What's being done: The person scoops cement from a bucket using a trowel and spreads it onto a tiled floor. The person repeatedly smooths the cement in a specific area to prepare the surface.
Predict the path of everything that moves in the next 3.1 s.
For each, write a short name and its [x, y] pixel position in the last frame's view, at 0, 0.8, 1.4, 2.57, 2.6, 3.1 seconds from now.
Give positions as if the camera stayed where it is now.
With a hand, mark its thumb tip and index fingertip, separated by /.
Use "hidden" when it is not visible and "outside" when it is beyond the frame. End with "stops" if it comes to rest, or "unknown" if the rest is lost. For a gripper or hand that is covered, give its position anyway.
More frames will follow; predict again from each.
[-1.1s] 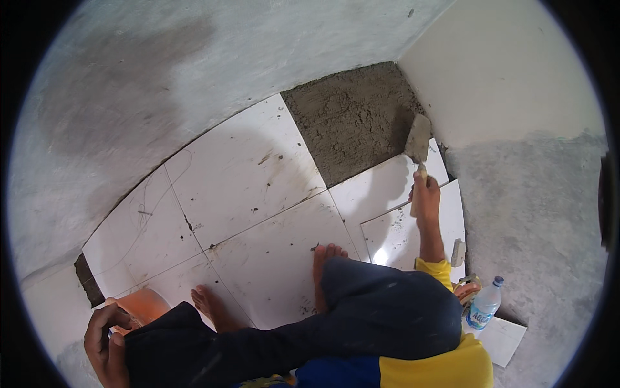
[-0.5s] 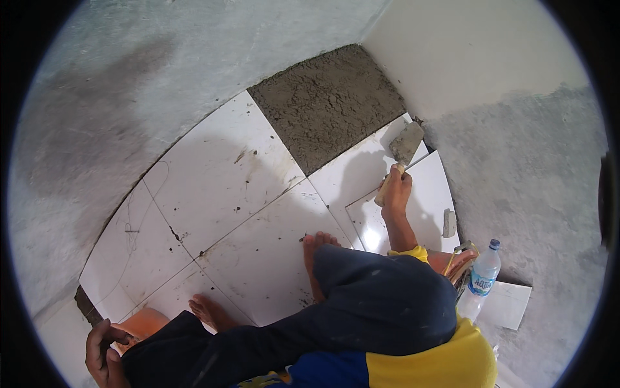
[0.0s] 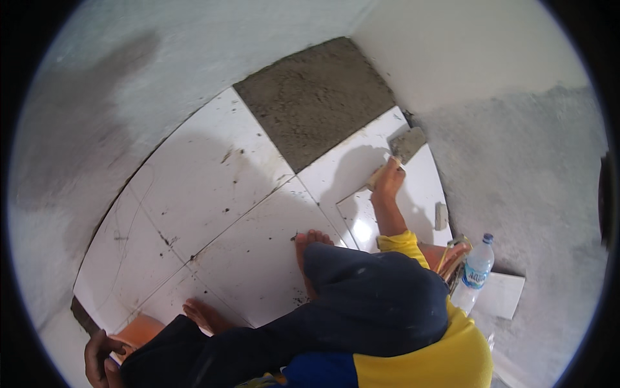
white ceramic tile with brown back: [404, 205] [394, 204] [427, 216] [468, 201] [470, 199] [499, 160]
left hand: [107, 356]/[106, 332] [177, 342]/[179, 327] [343, 223]/[347, 197] [428, 229]/[415, 221] [433, 227]/[419, 219] [326, 208]/[304, 160]
right hand: [393, 157]/[389, 163] [375, 257]/[387, 261] [390, 254]/[385, 267] [421, 269]/[397, 273] [422, 269]/[399, 274] [461, 254]/[434, 241]

